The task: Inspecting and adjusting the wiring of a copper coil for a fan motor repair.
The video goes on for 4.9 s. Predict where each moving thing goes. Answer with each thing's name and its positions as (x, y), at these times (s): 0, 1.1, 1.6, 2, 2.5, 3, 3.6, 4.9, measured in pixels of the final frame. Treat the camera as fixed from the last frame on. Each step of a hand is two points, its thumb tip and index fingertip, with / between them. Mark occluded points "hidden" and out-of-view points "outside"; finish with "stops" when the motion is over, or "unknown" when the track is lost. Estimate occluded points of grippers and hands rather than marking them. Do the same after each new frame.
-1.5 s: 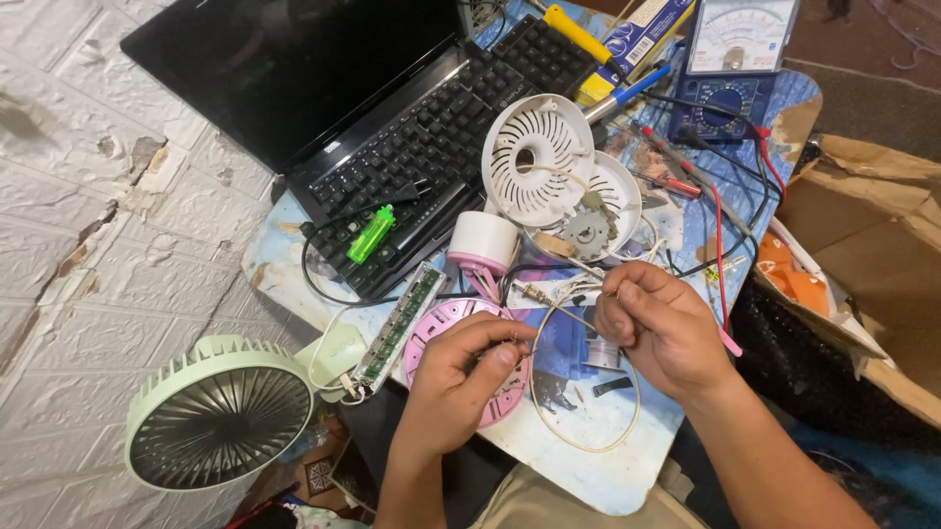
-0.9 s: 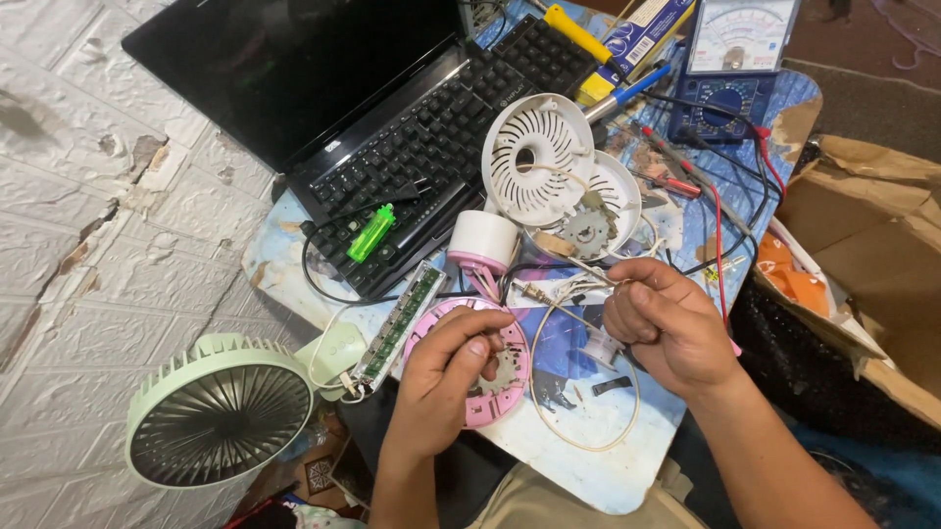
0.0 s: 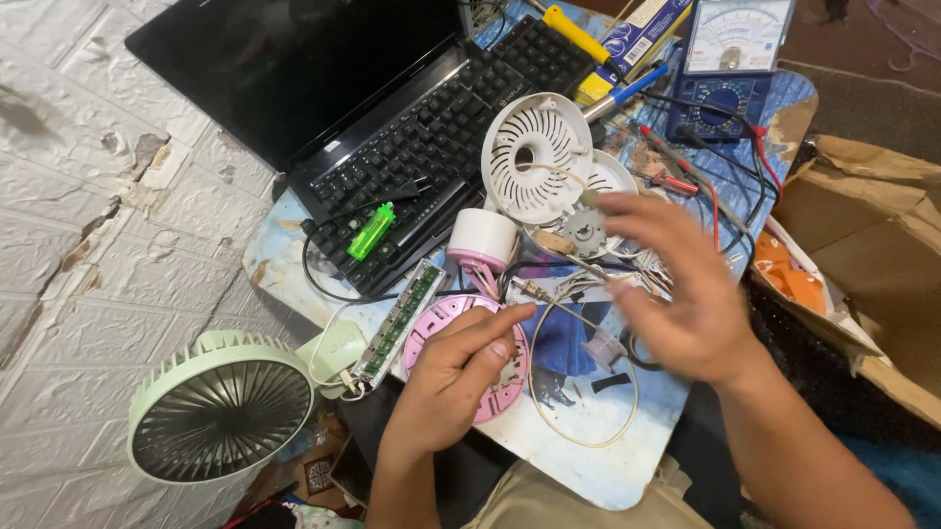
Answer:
black spool of copper wire: hidden (475, 325) (485, 322) (496, 318) (501, 320) (511, 314) (517, 316) (491, 309)
left hand: (504, 343)/(530, 309) (475, 320)/(506, 307) (466, 318)/(496, 300) (480, 317)/(512, 296) (504, 331)/(517, 284) (524, 338)/(511, 289) (541, 344)/(509, 287) (509, 331)/(484, 290)
right hand: (611, 282)/(603, 224) (767, 125)/(745, 133) (749, 183)/(748, 171) (569, 322)/(566, 284) (542, 331)/(537, 319) (643, 290)/(650, 277) (563, 368)/(561, 365) (692, 334)/(676, 332)

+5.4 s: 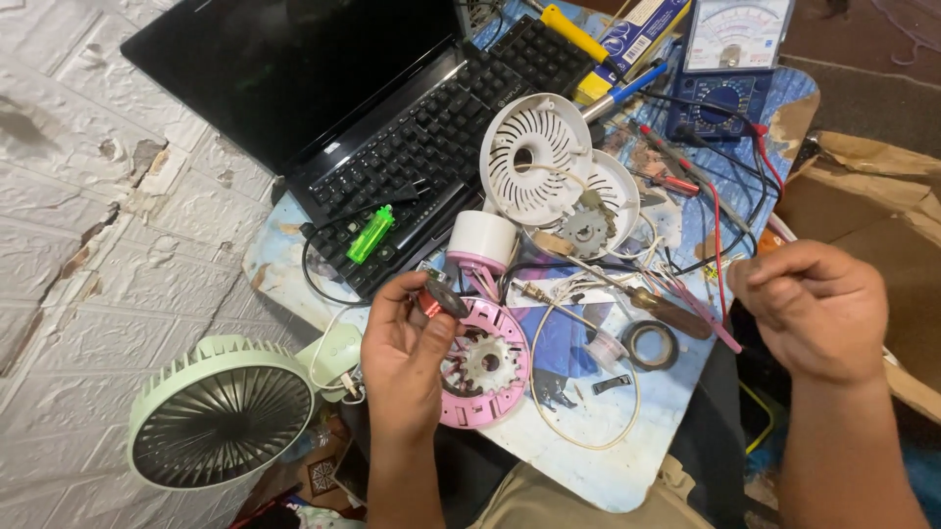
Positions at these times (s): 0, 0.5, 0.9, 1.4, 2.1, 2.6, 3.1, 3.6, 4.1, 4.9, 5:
black spool of copper wire: (438, 298) (416, 296) (393, 300) (433, 302) (480, 302) (506, 302) (548, 317) (530, 330) (518, 320) (525, 326) (521, 330)
left hand: (447, 317)/(424, 279) (421, 308)/(399, 278) (395, 310)/(372, 283) (444, 321)/(415, 282) (487, 317)/(458, 296) (503, 310)/(475, 310) (550, 329)/(543, 277) (511, 323)/(527, 273) (491, 317)/(517, 278) (497, 323)/(526, 288) (494, 325)/(524, 290)
right hand: (773, 289)/(753, 278) (812, 168)/(791, 172) (780, 107)/(764, 115) (658, 178)/(656, 181) (543, 349)/(525, 344) (531, 359)/(536, 309) (569, 334)/(560, 301) (601, 349)/(586, 322) (672, 337)/(654, 324) (568, 339)/(556, 319) (581, 331)/(564, 315)

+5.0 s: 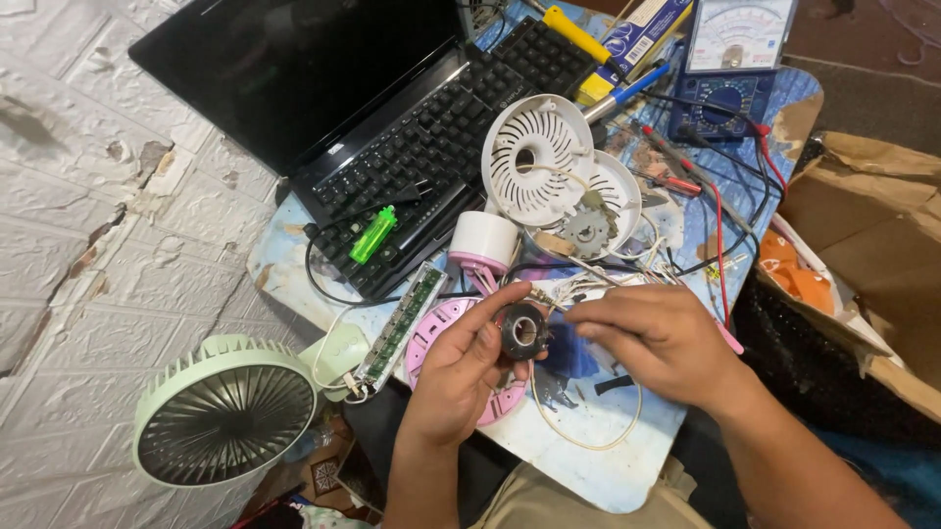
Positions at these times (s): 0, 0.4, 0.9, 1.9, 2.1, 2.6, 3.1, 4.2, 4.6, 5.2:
black spool of copper wire: (522, 331) (516, 328) (507, 323) (510, 312) (520, 317) (537, 320) (545, 327) (535, 322) (535, 323) (525, 312)
left hand: (495, 326)/(525, 290) (487, 319)/(524, 293) (464, 304)/(517, 299) (469, 305)/(507, 295) (486, 319)/(505, 297) (539, 344)/(523, 305) (559, 347)/(545, 301) (544, 341)/(533, 288) (541, 344)/(530, 290) (546, 334)/(516, 281)
right hand: (581, 332)/(564, 315) (645, 316)/(628, 305) (619, 308)/(606, 300) (581, 325)/(583, 305) (569, 328)/(566, 306) (565, 319)/(559, 307) (577, 322)/(577, 331) (656, 372)/(632, 343) (667, 396)/(625, 359) (717, 453)/(677, 415)

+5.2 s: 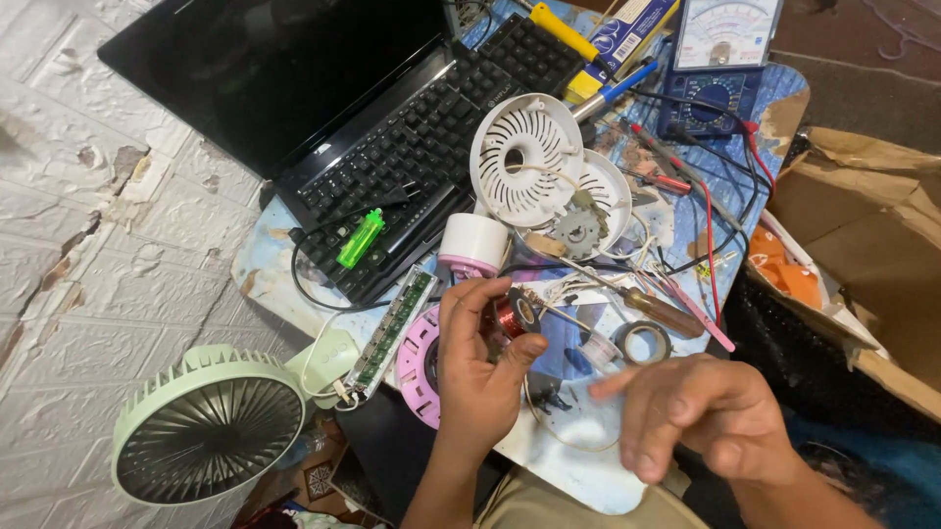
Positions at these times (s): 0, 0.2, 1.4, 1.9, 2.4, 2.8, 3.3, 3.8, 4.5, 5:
black spool of copper wire: (516, 313) (521, 313) (500, 306) (480, 307) (490, 314) (502, 319) (492, 308) (479, 311) (479, 288) (455, 292)
left hand: (538, 335)/(507, 281) (544, 335)/(517, 284) (509, 324)/(493, 277) (461, 319)/(468, 280) (485, 327)/(481, 286) (502, 334)/(495, 289) (479, 321)/(482, 280) (458, 317)/(470, 284) (459, 290)/(473, 256) (414, 306)/(446, 257)
right hand: (713, 456)/(672, 417) (723, 453)/(678, 423) (788, 449)/(736, 390) (655, 346)/(638, 327) (677, 294)/(676, 286) (536, 345)/(542, 331) (586, 462)/(570, 438) (667, 415)/(643, 405) (718, 389)/(692, 385) (774, 399)/(737, 401)

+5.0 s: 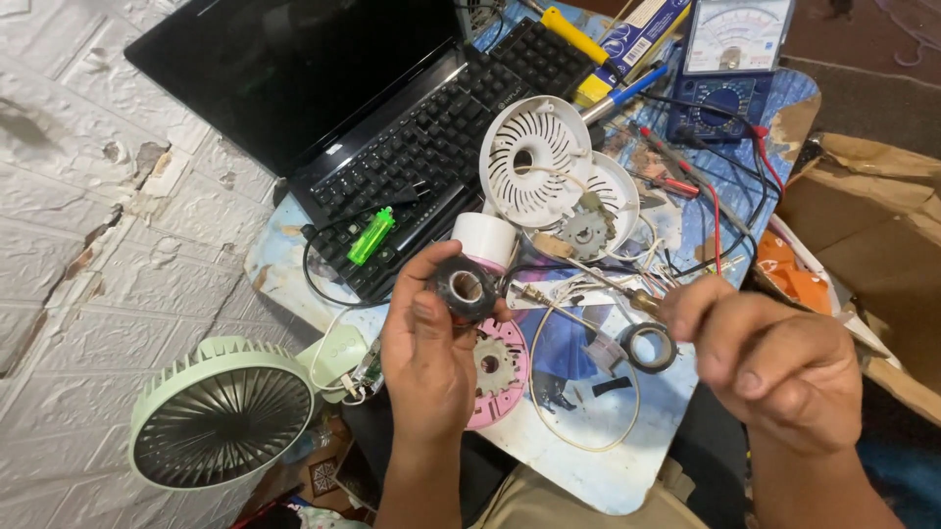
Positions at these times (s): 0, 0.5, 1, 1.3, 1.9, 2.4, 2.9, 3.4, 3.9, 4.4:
black spool of copper wire: (465, 287) (434, 289) (429, 303) (424, 297) (420, 299) (465, 314) (550, 332) (627, 282) (663, 253) (625, 276)
left hand: (424, 298)/(456, 252) (384, 291)/(426, 254) (371, 289)/(435, 268) (384, 297)/(420, 267) (403, 313)/(410, 270) (446, 364)/(442, 276) (514, 342)/(527, 294) (428, 285)/(439, 273) (370, 262)/(380, 246) (522, 305)/(485, 256)
right hand: (779, 395)/(742, 397) (910, 394)/(877, 398) (848, 420)/(782, 390) (755, 425)/(733, 385) (691, 356)/(695, 300) (652, 283)/(660, 284) (544, 366)/(538, 291) (633, 311)/(609, 264) (680, 261)/(646, 260) (643, 275)/(615, 288)

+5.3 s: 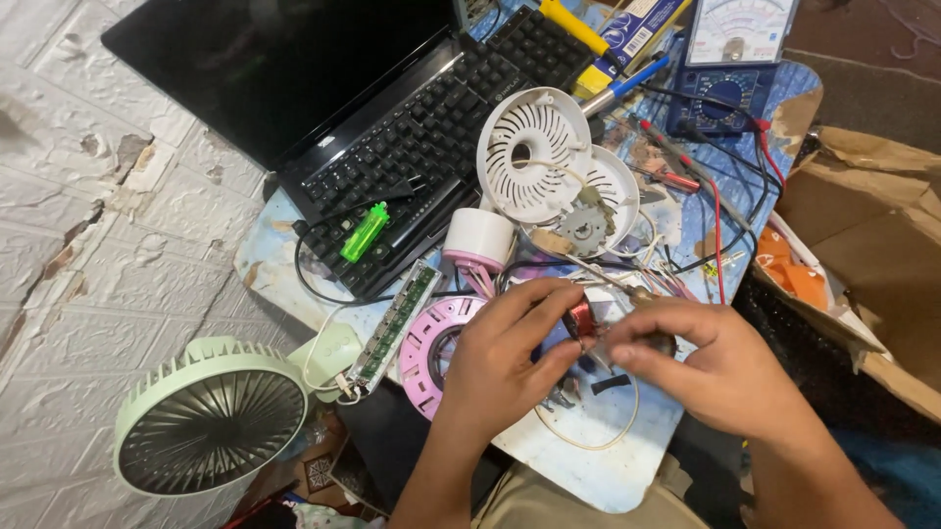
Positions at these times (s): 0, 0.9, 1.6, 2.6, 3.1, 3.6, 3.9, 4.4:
black spool of copper wire: (579, 319) (567, 334) (577, 343) (574, 339) (572, 336) (560, 333) (543, 321) (491, 301)
left hand: (584, 338)/(578, 291) (580, 360)/(556, 301) (592, 368)/(578, 311) (585, 358)/(564, 312) (581, 353)/(569, 310) (569, 355)/(556, 302) (556, 347)/(536, 292) (510, 323)/(473, 277)
right hand: (614, 351)/(604, 350) (736, 301)/(747, 276) (619, 335)/(618, 340) (692, 316)/(668, 322) (611, 334)/(604, 334) (627, 336)/(619, 338) (659, 308)/(645, 296) (715, 266)/(706, 255)

